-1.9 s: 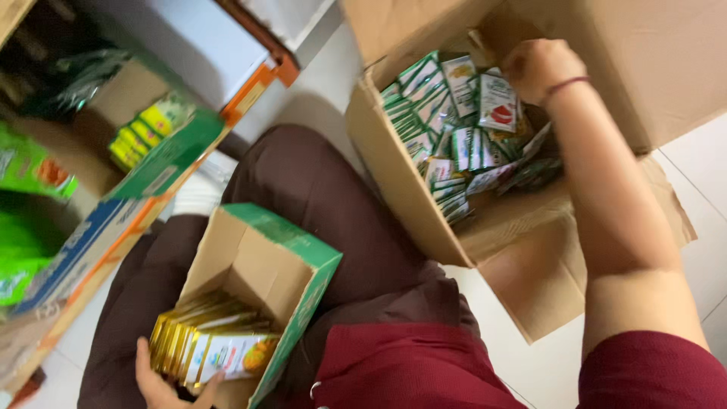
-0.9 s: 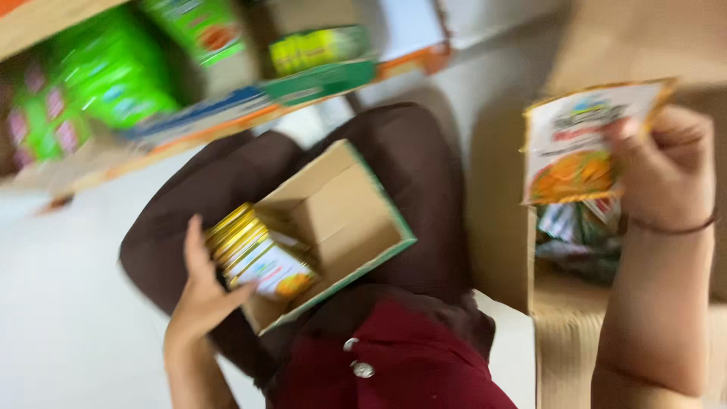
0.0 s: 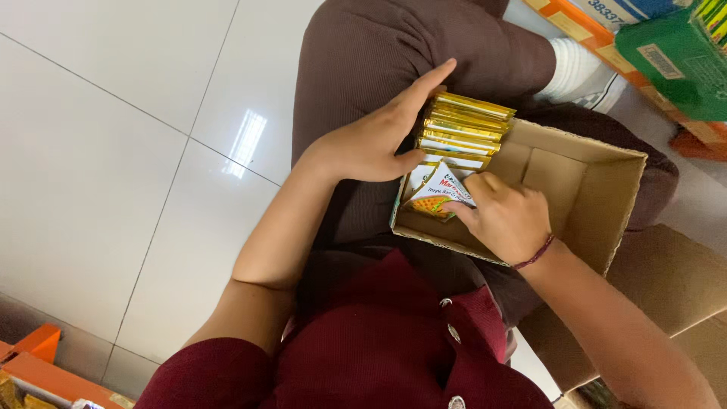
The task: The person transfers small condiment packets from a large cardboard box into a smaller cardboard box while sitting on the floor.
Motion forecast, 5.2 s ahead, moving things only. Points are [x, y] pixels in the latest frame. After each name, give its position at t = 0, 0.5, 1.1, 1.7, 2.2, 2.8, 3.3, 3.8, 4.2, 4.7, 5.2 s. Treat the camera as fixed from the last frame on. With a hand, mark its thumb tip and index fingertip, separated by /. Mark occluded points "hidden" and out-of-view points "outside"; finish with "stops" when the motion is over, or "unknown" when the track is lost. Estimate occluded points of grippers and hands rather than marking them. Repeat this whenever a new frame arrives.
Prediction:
small green cardboard box: [523, 191] [516, 188] [523, 185] [529, 192] [496, 178] [441, 144] [435, 144] [485, 172] [546, 185] [522, 179] [526, 167]
gold-edged marinade packet: [438, 192] [424, 190] [422, 174] [419, 179] [436, 173] stops
gold-edged marinade packet: hidden hidden hidden hidden hidden hidden [602, 283] [577, 246] [541, 193] [414, 196] [426, 177]
left hand: [415, 151]/[448, 67] [402, 162]/[459, 67] [409, 160]/[452, 69] [424, 151]/[465, 71] [420, 148]/[448, 77] [387, 132]/[425, 54] [392, 133]/[427, 53] [430, 151]/[453, 75] [437, 157]/[478, 86] [425, 156]/[459, 69] [426, 164]/[459, 61]
right hand: [444, 206]/[474, 191] [431, 202]/[456, 179] [406, 198]/[412, 204] [422, 202]/[435, 203] outside [657, 311]/[650, 297] [628, 293]/[628, 290] unknown

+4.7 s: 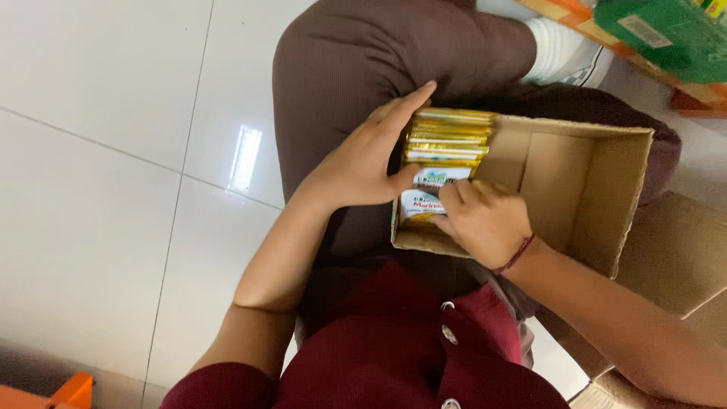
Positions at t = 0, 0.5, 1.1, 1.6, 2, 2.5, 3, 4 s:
small green cardboard box: [523, 191] [529, 176] [499, 157] [454, 136] [474, 137] [481, 146] [521, 151] [531, 157]
gold-edged marinade packet: [425, 208] [431, 190] [440, 179] [440, 179] [440, 179] [440, 179] [440, 179] hidden
gold-edged marinade packet: hidden hidden hidden [711, 305] outside outside [665, 251] [442, 179]
left hand: [417, 174]/[436, 85] [423, 181]/[436, 76] [419, 175]/[433, 79] [391, 166]/[414, 68] [416, 169]/[443, 70] [417, 170]/[439, 72] [425, 166]/[434, 68] [404, 199]/[400, 180]
right hand: [435, 210]/[455, 200] [442, 200]/[482, 170] outside [704, 303]/[709, 305] outside/[721, 305] outside [660, 251]/[668, 237] [581, 180]/[615, 174]

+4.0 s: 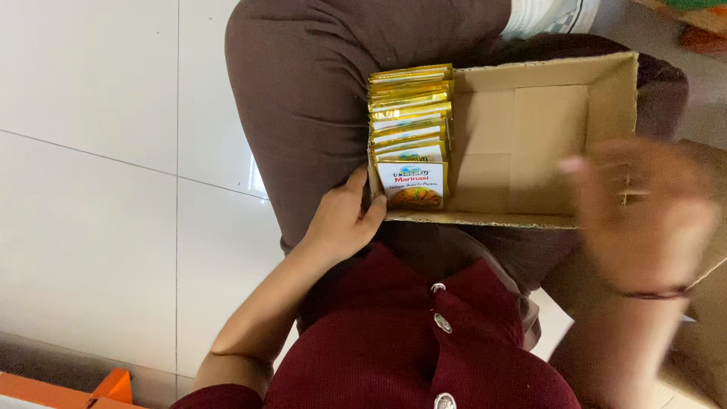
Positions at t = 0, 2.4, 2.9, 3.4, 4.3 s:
small green cardboard box: [505, 142] hidden [461, 158] [547, 176] [508, 129]
gold-edged marinade packet: hidden [604, 237] outside [725, 244] [398, 141]
right hand: [557, 165]/[592, 155] [600, 260]/[592, 235] outside outside [429, 148]/[429, 126]

